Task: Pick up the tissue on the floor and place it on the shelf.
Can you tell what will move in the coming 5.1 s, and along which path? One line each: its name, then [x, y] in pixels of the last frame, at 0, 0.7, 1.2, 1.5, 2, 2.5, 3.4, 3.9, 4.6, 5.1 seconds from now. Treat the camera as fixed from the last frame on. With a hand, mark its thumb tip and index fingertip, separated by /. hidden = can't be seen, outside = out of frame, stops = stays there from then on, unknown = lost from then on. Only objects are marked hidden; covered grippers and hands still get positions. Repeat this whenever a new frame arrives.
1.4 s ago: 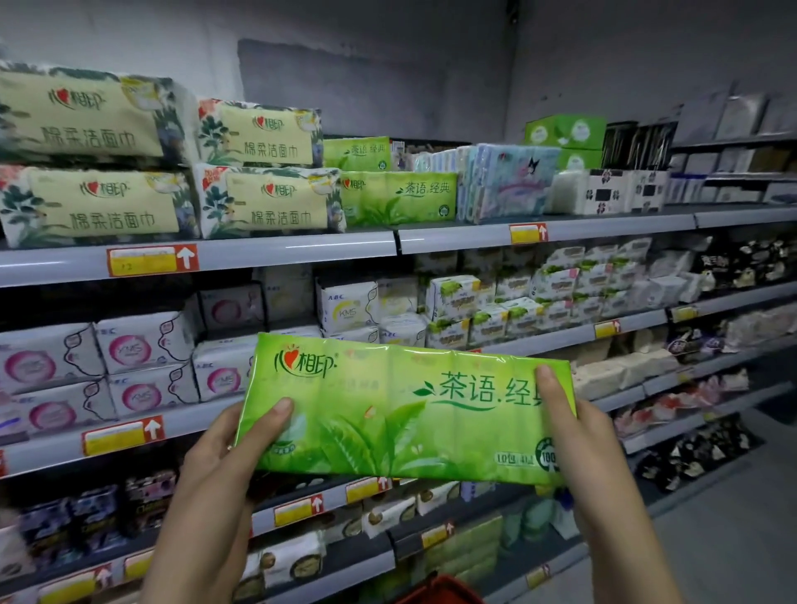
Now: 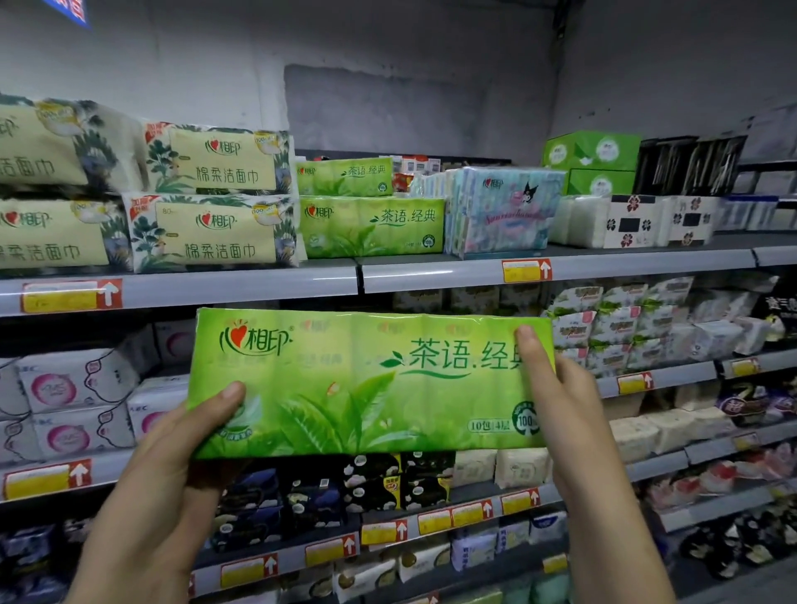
long green tissue pack: [371, 382] [479, 338] [424, 311] [431, 278] [403, 223] [400, 183] [392, 181] [384, 190] [380, 223] [382, 227]
left hand: [233, 396]/[250, 390] [366, 348]/[353, 345] [305, 318]/[304, 313] [346, 290]/[330, 283] [312, 238]/[313, 222] [307, 203]/[309, 163] [322, 193]/[314, 134] [311, 208]/[304, 158] [317, 233]/[305, 188] [318, 219]/[316, 198]
right hand: [524, 328]/[530, 381] [588, 288]/[583, 312] [536, 257]/[506, 289] [525, 243]/[499, 265] [479, 194]/[469, 205] [466, 176]/[464, 167] [453, 183]/[453, 161] [444, 181]/[444, 154] [433, 203]/[442, 182] [438, 206]/[441, 201]

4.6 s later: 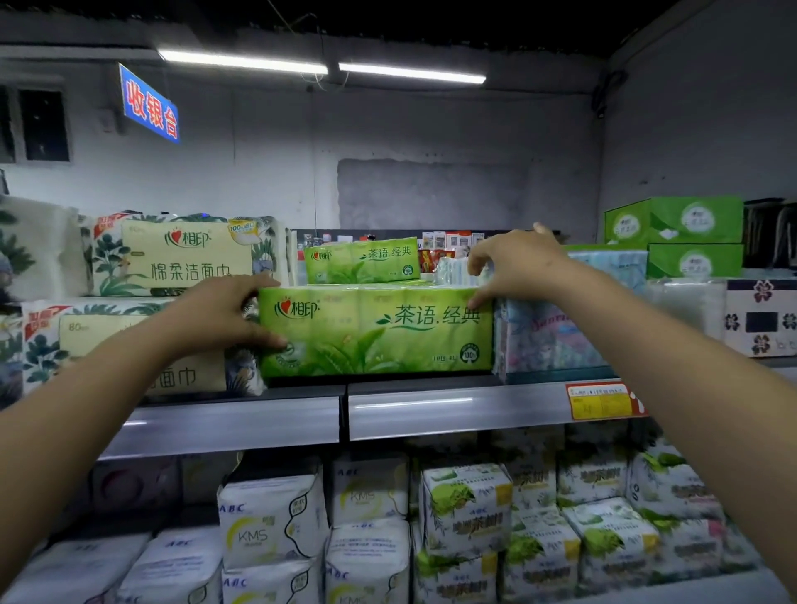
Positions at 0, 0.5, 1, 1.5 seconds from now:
left hand: [288, 346]/[284, 283] [283, 330]/[288, 299] [278, 324]/[276, 294] [288, 308]/[270, 268]
right hand: [456, 300]/[469, 269] [464, 302]/[468, 295] [464, 301]/[468, 283] [466, 278]/[469, 220]

